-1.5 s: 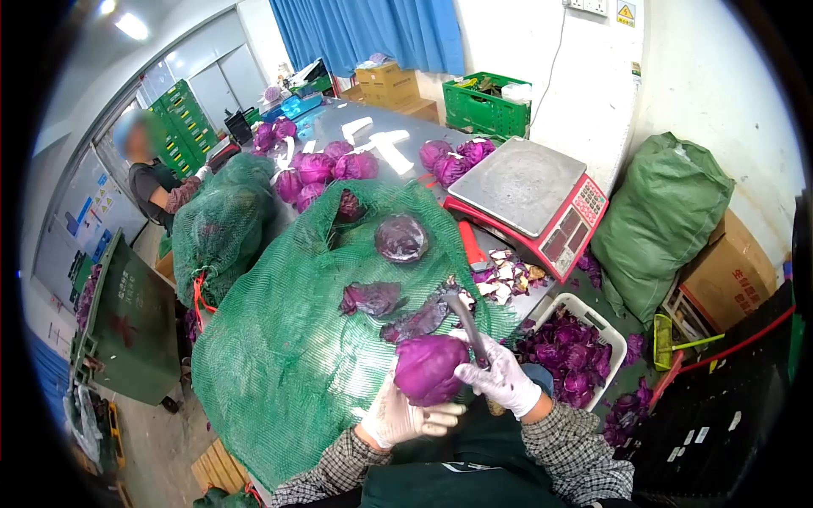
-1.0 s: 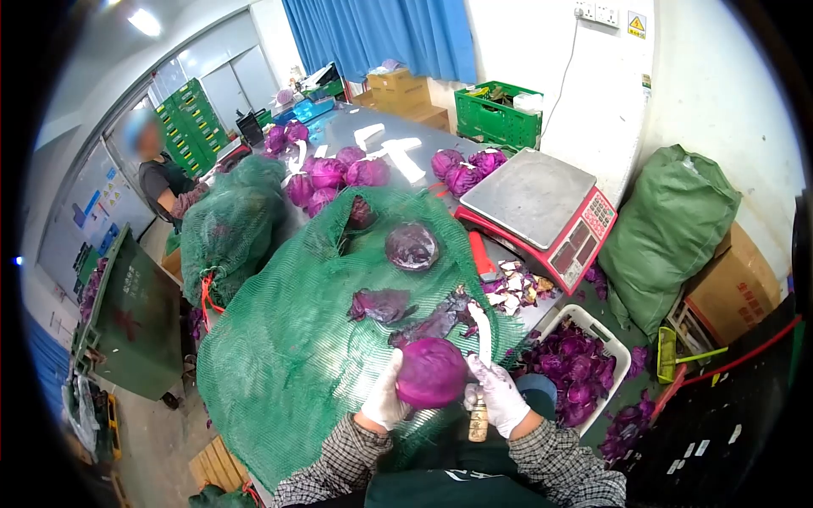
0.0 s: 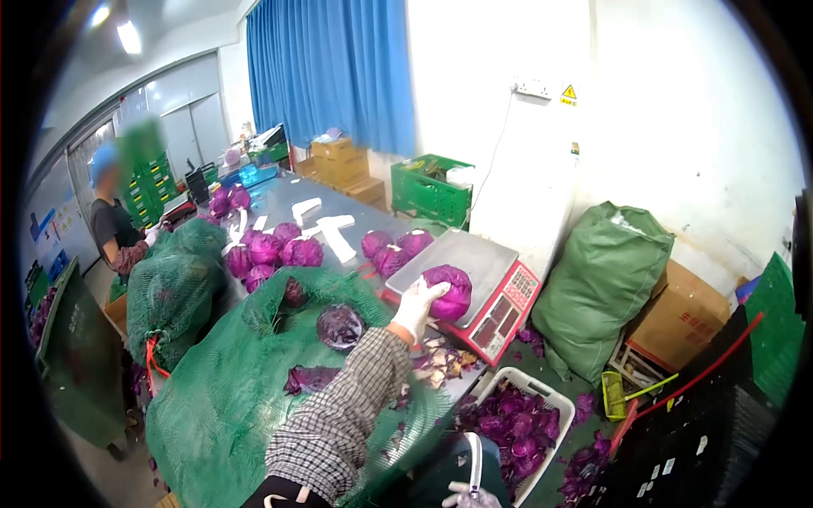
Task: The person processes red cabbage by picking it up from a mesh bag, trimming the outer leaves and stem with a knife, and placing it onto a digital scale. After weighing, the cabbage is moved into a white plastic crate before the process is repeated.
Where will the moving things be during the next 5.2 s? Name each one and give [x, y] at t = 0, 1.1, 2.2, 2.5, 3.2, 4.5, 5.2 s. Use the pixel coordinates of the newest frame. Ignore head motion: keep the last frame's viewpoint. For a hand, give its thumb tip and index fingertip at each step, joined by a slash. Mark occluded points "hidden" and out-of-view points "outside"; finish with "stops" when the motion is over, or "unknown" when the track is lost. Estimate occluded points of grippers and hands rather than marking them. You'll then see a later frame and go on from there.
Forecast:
bright purple cabbage: [446, 292] [444, 280] [424, 352] [361, 422] [373, 427] [344, 437] [361, 426]
curved knife with wooden handle: [475, 475] [461, 478] [485, 440] [389, 415] [388, 423] [493, 386] [377, 424]
left hand: [444, 285]/[440, 275] [401, 272]/[385, 262] [433, 369]/[404, 327] [383, 454]/[334, 412] [391, 450]/[354, 401] [357, 459]/[319, 414] [379, 448]/[348, 405]
right hand: [460, 501]/[452, 484] [451, 503]/[439, 495] [478, 459]/[473, 443] [379, 438]/[382, 415] [393, 441]/[398, 418] [486, 398]/[481, 395] [388, 443]/[379, 415]

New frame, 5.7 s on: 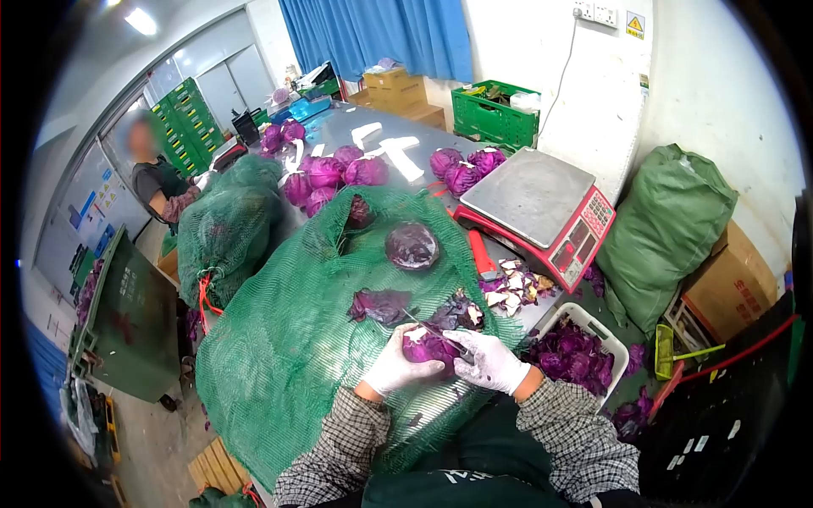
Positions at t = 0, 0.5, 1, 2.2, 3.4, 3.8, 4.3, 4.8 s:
bright purple cabbage: [429, 351] [429, 349] [433, 347] [417, 350] [432, 387] [418, 361] stops
curved knife with wooden handle: [447, 342] [452, 340] [442, 337] [529, 334] [562, 343] [492, 371] [489, 357] [473, 355]
left hand: [443, 366]/[417, 327] [441, 361]/[420, 325] [445, 353]/[428, 324] [408, 354]/[404, 329] [394, 367]/[462, 353] [383, 352]/[437, 337] [388, 358]/[444, 345] [386, 358]/[433, 342]
right hand: [454, 363]/[445, 333] [451, 358]/[443, 329] [452, 355]/[446, 323] [512, 337]/[518, 326] [550, 342]/[554, 334] [469, 390]/[478, 351] [480, 368]/[479, 349] [469, 381]/[472, 355]

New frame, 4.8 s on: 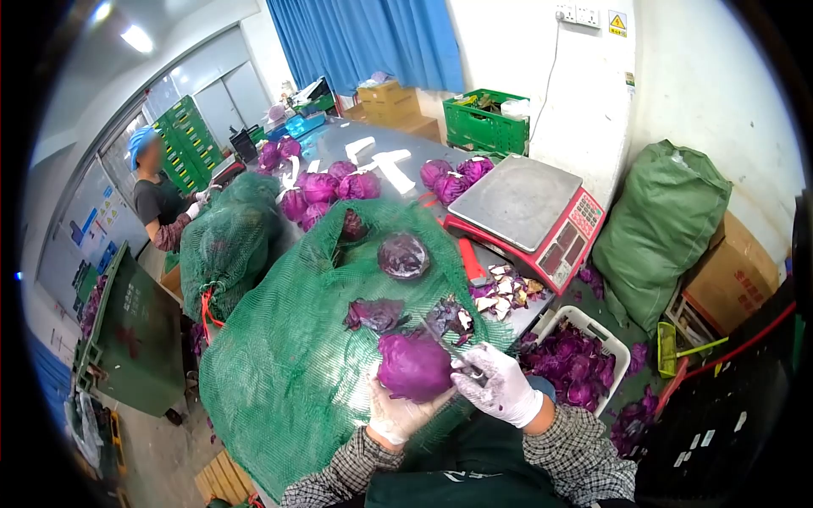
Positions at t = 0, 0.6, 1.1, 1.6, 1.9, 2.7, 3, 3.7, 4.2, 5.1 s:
bright purple cabbage: [414, 366] [394, 383] [417, 378] [417, 380] [420, 374] [419, 369] [419, 370] [431, 352] [377, 237] [455, 156]
curved knife with wooden handle: [457, 357] [453, 399] [434, 401] [483, 362] [473, 375] [467, 354] [475, 351] [546, 356] [503, 303] [493, 301]
left hand: [377, 362]/[421, 346] [380, 357]/[427, 341] [390, 368]/[408, 353] [396, 397]/[396, 338] [412, 395]/[404, 338] [431, 390]/[393, 343] [418, 381]/[404, 345] [414, 346]/[420, 328] [364, 229]/[370, 223] [463, 172]/[458, 138]
right hand: [454, 382]/[456, 357] [430, 416]/[443, 367] [446, 404]/[443, 389] [459, 390]/[463, 369] [455, 394]/[458, 358] [441, 389]/[455, 369] [448, 385]/[456, 361] [530, 372]/[530, 358] [491, 335]/[493, 327] [480, 318]/[484, 302]

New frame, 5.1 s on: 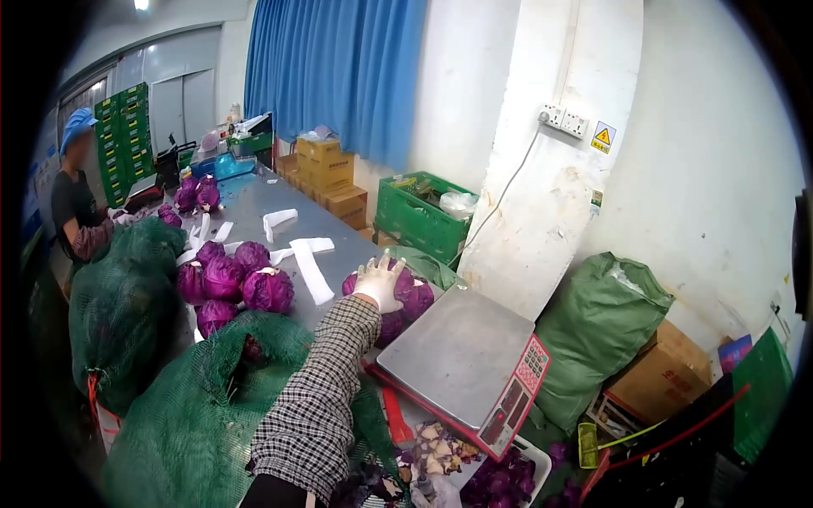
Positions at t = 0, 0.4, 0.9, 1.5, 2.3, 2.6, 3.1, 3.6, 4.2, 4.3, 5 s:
curved knife with wooden handle: [426, 472] [420, 468] [420, 462] [420, 463] outside outside outside outside outside outside outside
dark purple cabbage: [318, 415] [318, 415] [321, 432] outside outside outside outside outside outside outside outside
left hand: [399, 307]/[400, 259] [346, 314]/[328, 266] [318, 456]/[317, 399] outside/[303, 499] outside/[331, 505] outside/[329, 503] outside outside outside outside outside
right hand: [411, 490]/[416, 474] [412, 488]/[421, 482] [411, 486]/[420, 475] [414, 490]/[420, 475] outside outside outside outside outside outside outside

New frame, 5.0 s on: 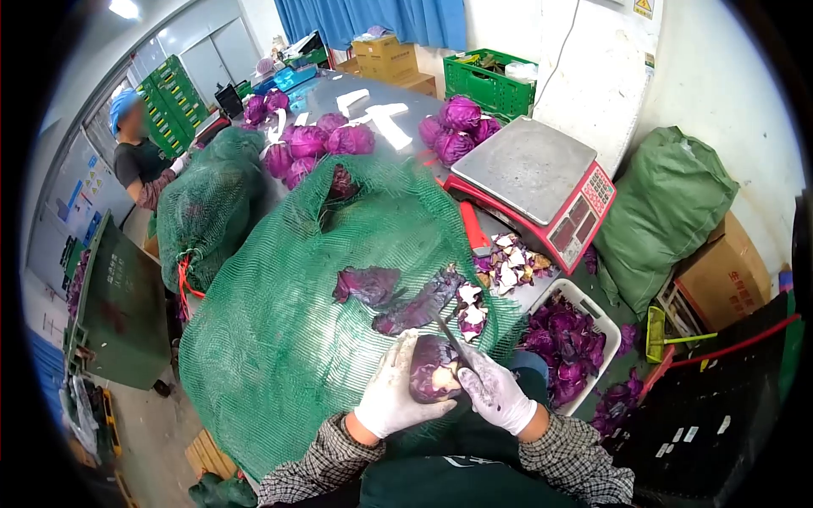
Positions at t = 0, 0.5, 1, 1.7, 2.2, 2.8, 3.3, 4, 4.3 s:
curved knife with wooden handle: [459, 352] [477, 314] [600, 317] [452, 351] [434, 344] [609, 314] [444, 345] [583, 308] [452, 344]
dark purple cabbage: [434, 370] [445, 367] [408, 365] [419, 370] [415, 360] [394, 359] [422, 368] [393, 363] [422, 361]
left hand: [448, 406]/[412, 335] [459, 397]/[428, 336] [419, 397]/[379, 328] [429, 409]/[400, 327] [440, 389]/[386, 334] [414, 384]/[354, 327] [440, 399]/[399, 336] [413, 400]/[360, 334] [439, 408]/[385, 328]
right hand: [462, 374]/[459, 340] [486, 333]/[488, 330] [588, 328]/[606, 303] [446, 378]/[446, 349] [442, 355]/[440, 347] [605, 321]/[616, 307] [438, 374]/[447, 354] [575, 323]/[577, 318] [444, 374]/[449, 343]

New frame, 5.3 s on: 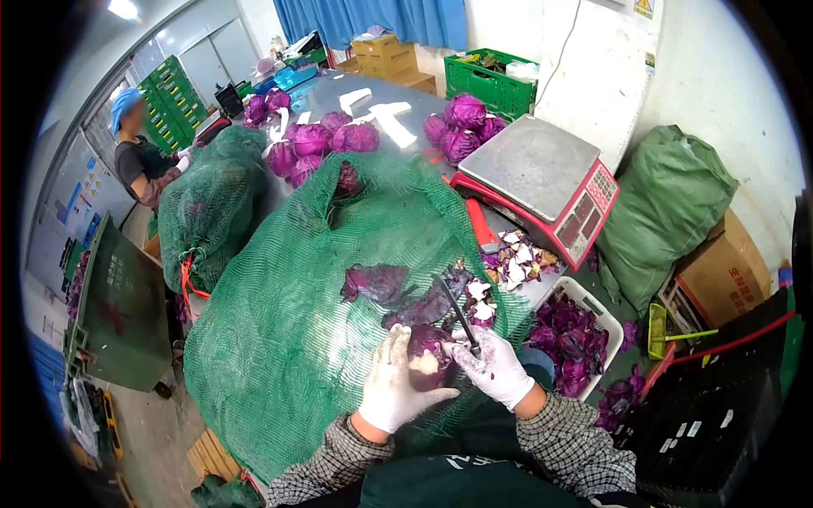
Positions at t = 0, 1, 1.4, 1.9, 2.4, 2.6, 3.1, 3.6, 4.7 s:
curved knife with wooden handle: [462, 321] [514, 325] [455, 343] [454, 327] [476, 318] [513, 320] [444, 353] [443, 329] [476, 320]
dark purple cabbage: [428, 357] [397, 344] [434, 362] [439, 355] [429, 376] [398, 375] [407, 352] [406, 341] [397, 351]
left hand: [452, 393]/[403, 328] [408, 354]/[369, 322] [451, 387]/[411, 335] [456, 376]/[422, 329] [447, 399]/[410, 361] [413, 400]/[367, 359] [420, 378]/[389, 325] [407, 350]/[392, 310] [393, 362]/[378, 327]
right hand: [453, 352]/[455, 340] [521, 329]/[519, 331] [463, 363]/[462, 337] [461, 343]/[462, 343] [480, 337]/[477, 341] [530, 324]/[525, 326] [436, 362]/[432, 342] [444, 358]/[449, 343] [462, 349]/[467, 340]

